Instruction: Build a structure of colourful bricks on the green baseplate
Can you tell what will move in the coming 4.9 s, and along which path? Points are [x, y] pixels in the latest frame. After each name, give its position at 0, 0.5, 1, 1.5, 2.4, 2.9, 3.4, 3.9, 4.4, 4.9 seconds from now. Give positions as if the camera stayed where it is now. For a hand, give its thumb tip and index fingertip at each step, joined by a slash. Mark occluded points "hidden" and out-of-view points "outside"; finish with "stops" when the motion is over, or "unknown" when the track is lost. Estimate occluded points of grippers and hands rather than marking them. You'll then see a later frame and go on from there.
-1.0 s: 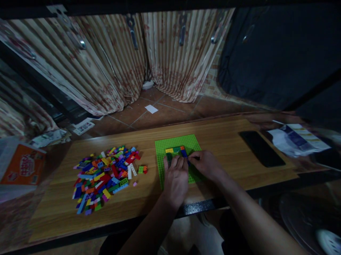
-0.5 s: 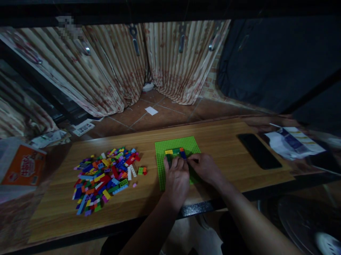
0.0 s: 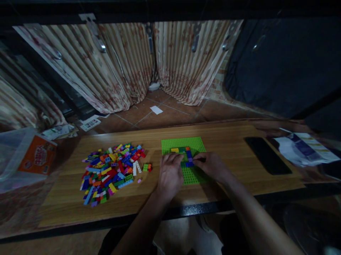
small red brick: hidden hidden hidden hidden [139, 158] [141, 157] [160, 155] [186, 150] [180, 155] [177, 155]
left hand: [179, 164]/[187, 157] [187, 171]/[193, 164] [188, 170]/[193, 165] [145, 152]/[147, 144] [69, 161]/[74, 165] [81, 155]/[89, 164] [122, 152]/[134, 150] [145, 152]/[147, 153] [154, 152]/[155, 153] [154, 153]/[155, 155]
right hand: [194, 162]/[191, 162] [195, 161]/[190, 163] [194, 162]/[190, 164] [192, 151]/[191, 152] [142, 160]/[142, 154] [141, 155]/[142, 152] [159, 158]/[160, 150] [184, 153]/[185, 149] [179, 157]/[177, 153] [178, 158]/[176, 152]

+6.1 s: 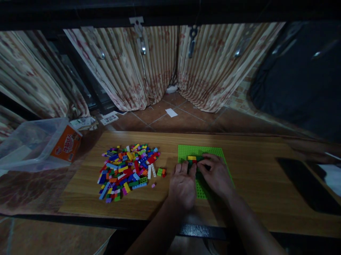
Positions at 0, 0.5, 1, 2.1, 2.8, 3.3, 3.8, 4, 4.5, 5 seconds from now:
blue brick: hidden hidden hidden [151, 155] [198, 166] [207, 161] [201, 163] stops
left hand: [193, 177]/[194, 165] [194, 177]/[194, 165] [194, 174]/[194, 162] [151, 158]/[152, 154] [197, 169]/[201, 166] [185, 164]/[188, 156] [188, 169]/[191, 161] [190, 169]/[192, 161] [200, 174]/[198, 161] [201, 174]/[199, 162]
right hand: [199, 163]/[197, 166] [199, 162]/[196, 166] [201, 161]/[200, 163] [211, 153]/[209, 154] [204, 168]/[200, 166] [211, 163]/[211, 161] [205, 164]/[204, 161] [205, 164]/[203, 161] [209, 160]/[207, 161] [208, 160]/[205, 162]

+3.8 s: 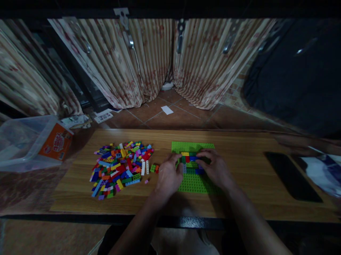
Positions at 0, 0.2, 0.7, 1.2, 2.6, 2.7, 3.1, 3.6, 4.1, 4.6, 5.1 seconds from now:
left hand: [181, 164]/[183, 157] [182, 165]/[185, 157] [192, 170]/[190, 157] [193, 169]/[191, 158] [169, 156]/[172, 154] [170, 156]/[174, 159] [179, 161]/[179, 167] [182, 165]/[183, 165] [182, 166]/[183, 165] stops
right hand: [197, 159]/[196, 157] [197, 160]/[195, 157] [201, 156]/[199, 156] [200, 156]/[197, 157] [207, 150]/[206, 152] [206, 150]/[205, 152] [204, 152]/[202, 152] [204, 154]/[201, 152] [202, 154]/[201, 151] [202, 154]/[200, 150] [205, 151]/[203, 148]

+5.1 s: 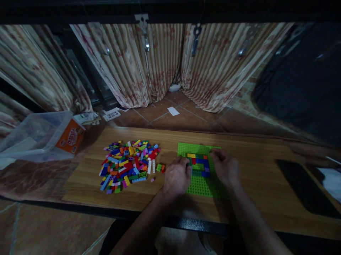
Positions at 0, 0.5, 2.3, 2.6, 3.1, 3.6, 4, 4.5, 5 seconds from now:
yellow brick: hidden hidden hidden hidden hidden hidden hidden [187, 160] [198, 168]
left hand: [189, 167]/[191, 164] [188, 168]/[191, 163] [214, 182]/[205, 159] [214, 182]/[205, 161] [201, 173]/[202, 164] [132, 151]/[132, 140] [128, 152]/[132, 142] [188, 164]/[186, 148] [198, 171]/[196, 154]
right hand: [212, 154]/[210, 151] [199, 161]/[196, 156] [184, 172]/[184, 156] [182, 173]/[188, 155] [187, 175]/[183, 158] [178, 173]/[187, 155] [180, 172]/[187, 156] [207, 162]/[203, 155] [200, 171]/[195, 167]

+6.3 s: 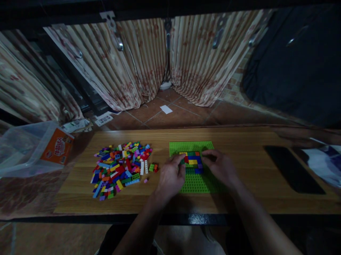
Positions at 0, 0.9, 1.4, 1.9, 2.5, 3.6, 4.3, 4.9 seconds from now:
left hand: [184, 165]/[187, 155] [195, 174]/[192, 160] [196, 174]/[193, 160] [197, 173]/[192, 160] [193, 171]/[190, 157] [189, 173]/[192, 165] [180, 168]/[183, 166] [180, 165]/[178, 176]
right hand: [202, 157]/[200, 155] [199, 159]/[198, 160] [199, 161]/[197, 162] [199, 161]/[197, 161] [200, 159]/[197, 160] [195, 158]/[198, 162] [188, 157]/[193, 160] [178, 163]/[182, 166]

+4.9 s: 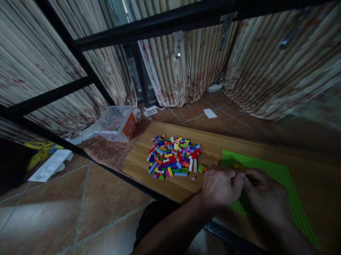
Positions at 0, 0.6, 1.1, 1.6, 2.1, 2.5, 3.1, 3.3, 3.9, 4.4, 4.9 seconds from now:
small orange brick: hidden hidden hidden [186, 150] [223, 170] [223, 170] [212, 168] [216, 167] [213, 164] [215, 166] [243, 170]
left hand: [242, 176]/[236, 186] [187, 144]/[188, 146] [164, 146]/[167, 142] [186, 152]/[186, 150] [226, 170]/[223, 167] [229, 171]/[223, 168] [218, 169]/[215, 166] [220, 169]/[218, 165] [218, 165]/[215, 159] [220, 168]/[218, 161] [233, 174]/[229, 168]
right hand: [240, 174]/[239, 177] [235, 175]/[236, 178] [234, 175]/[235, 178] [230, 171]/[229, 174] [227, 169]/[222, 166] [228, 169]/[220, 169] [213, 174]/[210, 167] [215, 171]/[214, 164] [220, 171]/[217, 166] [219, 173]/[218, 161] [241, 175]/[238, 166]

